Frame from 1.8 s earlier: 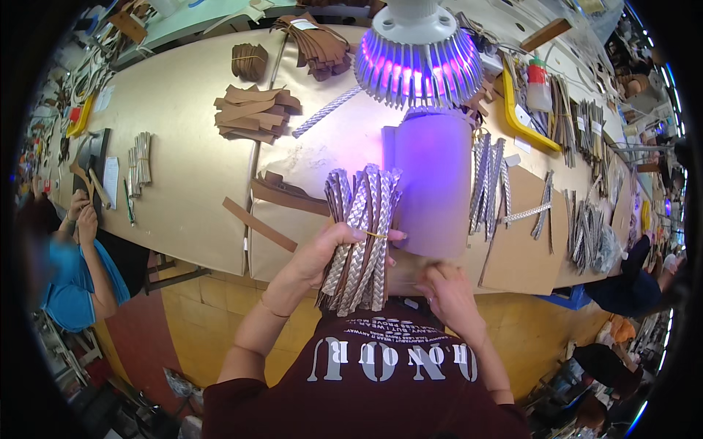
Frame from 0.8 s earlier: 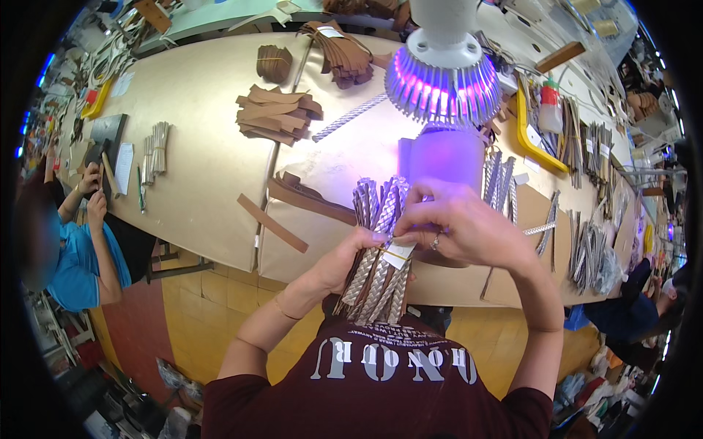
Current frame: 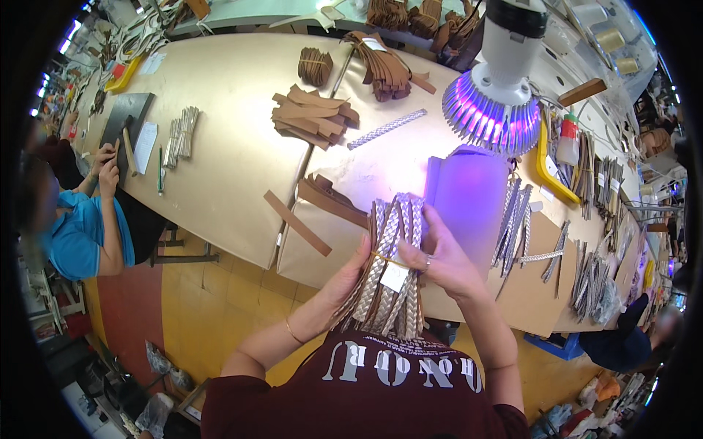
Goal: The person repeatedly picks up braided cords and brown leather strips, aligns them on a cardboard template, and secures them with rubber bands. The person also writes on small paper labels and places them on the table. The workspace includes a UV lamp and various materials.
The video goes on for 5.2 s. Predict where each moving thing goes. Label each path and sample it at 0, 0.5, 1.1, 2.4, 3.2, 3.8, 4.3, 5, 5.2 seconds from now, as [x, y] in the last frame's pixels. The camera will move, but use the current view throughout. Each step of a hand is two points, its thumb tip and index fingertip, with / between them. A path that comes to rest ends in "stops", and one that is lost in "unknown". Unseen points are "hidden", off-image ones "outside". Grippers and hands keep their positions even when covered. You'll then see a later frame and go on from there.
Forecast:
bundle of silver braided cords: [389, 266] [380, 238] [291, 182] [230, 132] stops
small white paper label: [394, 277] [378, 262] [289, 175] [229, 114] stops
brown leather strip: [297, 224] [297, 224] [297, 224] [297, 224] [297, 224] [297, 224] [279, 205] [412, 246] [462, 261]
left hand: [360, 232]/[401, 240] [364, 257]/[378, 237] [293, 192]/[296, 173] [145, 133]/[169, 81] unknown
right hand: [394, 243]/[409, 198] [367, 233]/[395, 180] [384, 210]/[404, 151] [549, 247]/[551, 234] [532, 253]/[537, 247] [540, 238]/[543, 234] [439, 278]/[444, 259] [429, 277]/[440, 246] [459, 270]/[464, 252]

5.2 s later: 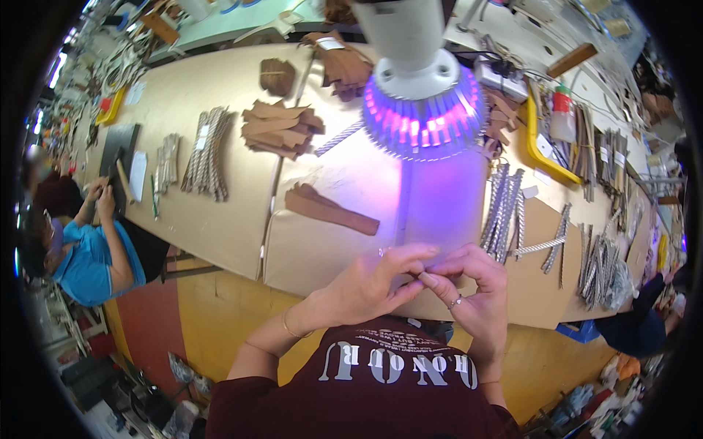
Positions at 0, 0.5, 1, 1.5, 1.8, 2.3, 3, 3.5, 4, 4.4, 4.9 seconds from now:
brown leather strip: [426, 270] [474, 208] [470, 193] [452, 197] stops
brown leather strip: hidden hidden hidden hidden hidden hidden [332, 215] [277, 217] [453, 274] [471, 231] [460, 227]
left hand: [421, 283]/[434, 246] [422, 210]/[422, 192] [411, 187]/[405, 178] [376, 227]/[370, 219] [373, 233]/[366, 224] [370, 235]/[372, 224] [333, 200]/[338, 201] [353, 244]/[343, 237] [424, 307]/[446, 282] [413, 229]/[411, 212] [424, 226]/[419, 210]
right hand: [426, 279]/[432, 258] [521, 207]/[533, 204] [516, 200]/[529, 196] [515, 219]/[522, 212] [471, 250]/[480, 240] [389, 283]/[395, 269] [372, 266]/[377, 255] [362, 259]/[373, 232] [486, 263]/[483, 265] [515, 234]/[504, 240] [508, 224]/[497, 230]

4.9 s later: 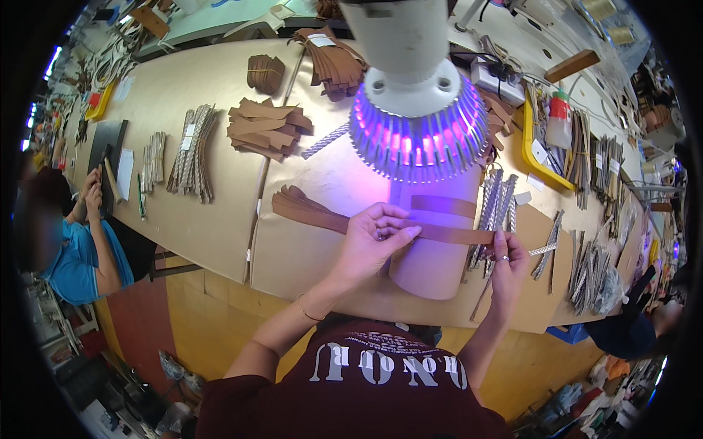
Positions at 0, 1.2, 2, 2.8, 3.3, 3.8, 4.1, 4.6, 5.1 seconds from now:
brown leather strip: hidden hidden hidden [333, 214] [347, 208] [262, 197] [283, 217] [425, 276] [449, 282]
left hand: [414, 233]/[408, 216] [355, 241]/[361, 228] [312, 211]/[320, 207] [364, 236]/[369, 222] [371, 224]/[362, 218] [217, 192]/[228, 182] [241, 222]/[242, 218] [415, 289]/[423, 281] [406, 293]/[417, 277]
right hand: [499, 231]/[488, 237] [375, 292]/[370, 277] [362, 277]/[368, 262] [365, 265]/[372, 249] [368, 266]/[380, 250] [357, 266]/[373, 253] [349, 263]/[368, 251] [429, 286]/[445, 280] [489, 277]/[500, 269]

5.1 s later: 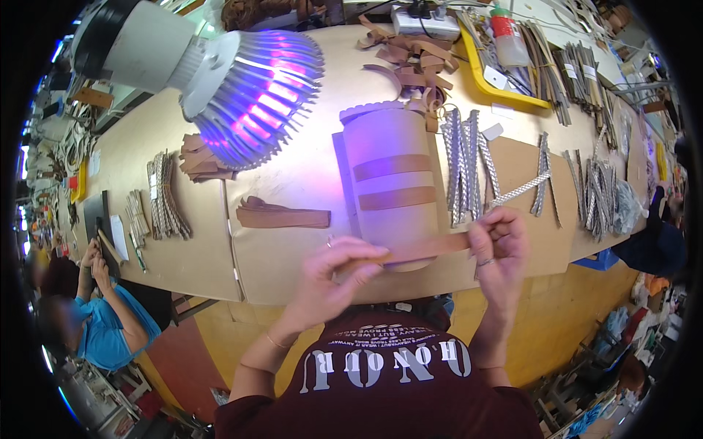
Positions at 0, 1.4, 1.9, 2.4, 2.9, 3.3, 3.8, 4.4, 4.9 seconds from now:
brown leather strip: [426, 248] [403, 228] stops
silver braided cord: [521, 189] [521, 189] [520, 145] [386, 147] [391, 151] [388, 167] [405, 166] [389, 163] [382, 171]
left hand: [378, 272]/[384, 253] [289, 216]/[292, 217] [386, 233]/[384, 223] [345, 148]/[354, 119] [308, 161]/[309, 134] [352, 167]/[359, 143] [362, 161]/[356, 151] [352, 199]/[351, 184] [385, 212]/[376, 183]
right hand: [468, 231]/[479, 218] [524, 199]/[536, 194] [520, 175]/[540, 161] [427, 159]/[428, 135] [428, 169]/[436, 137] [424, 163]/[430, 141] [435, 175]/[443, 164] [414, 159]/[434, 159] [385, 162]/[408, 174]

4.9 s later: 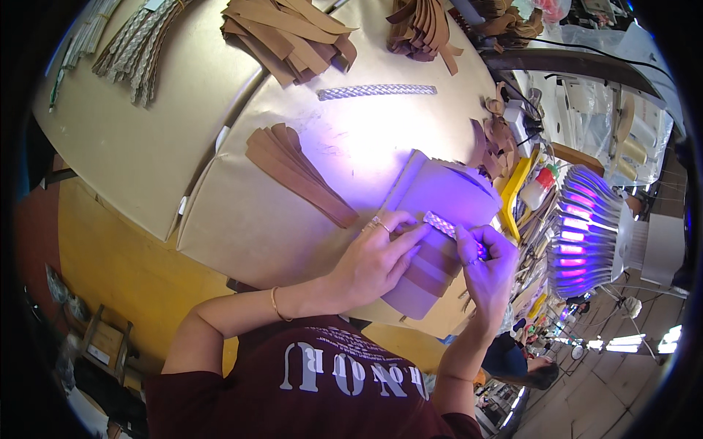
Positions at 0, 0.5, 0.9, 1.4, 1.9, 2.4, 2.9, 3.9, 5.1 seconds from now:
silver braided cord: [448, 229] [446, 229] [447, 228] [451, 233] [444, 230] [425, 219] [412, 209] [424, 204] [437, 208]
left hand: [409, 251]/[427, 227] [405, 254]/[428, 229] [410, 249]/[427, 221] [408, 240]/[425, 217] [395, 232]/[410, 211] [385, 225]/[400, 202] [376, 222]/[395, 196] [369, 199]/[400, 179] [429, 276]/[450, 234]
right hand: [459, 228]/[461, 247] [461, 228]/[465, 248] [458, 227]/[462, 246] [475, 248]/[487, 246] [470, 242]/[470, 247] [455, 233]/[452, 245] [449, 225]/[433, 230] [468, 227]/[446, 233] [460, 224]/[450, 225]

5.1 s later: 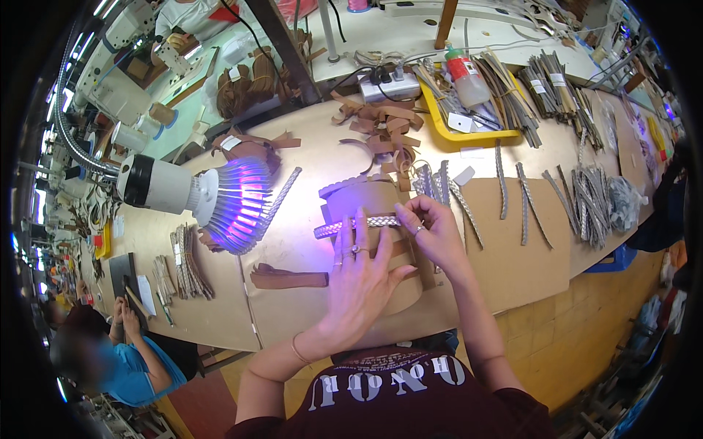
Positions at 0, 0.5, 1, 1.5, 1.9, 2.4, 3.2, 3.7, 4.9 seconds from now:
clear plastic bag: hidden hidden hidden hidden [532, 37] [630, 156] [632, 138] hidden hidden
left hand: [410, 270]/[384, 229] [402, 266]/[380, 227] [398, 262]/[379, 226] [385, 259]/[370, 224] [392, 269]/[376, 231] [385, 268]/[369, 230] [406, 267]/[387, 227] [409, 267]/[389, 223] [415, 281]/[368, 226]
right hand: [395, 211]/[398, 217] [389, 214]/[399, 220] [397, 181]/[407, 187] [438, 85]/[441, 80] [554, 54]/[539, 50] [648, 154]/[651, 155] [404, 222]/[405, 224] [400, 213]/[406, 221] [399, 214]/[408, 220]

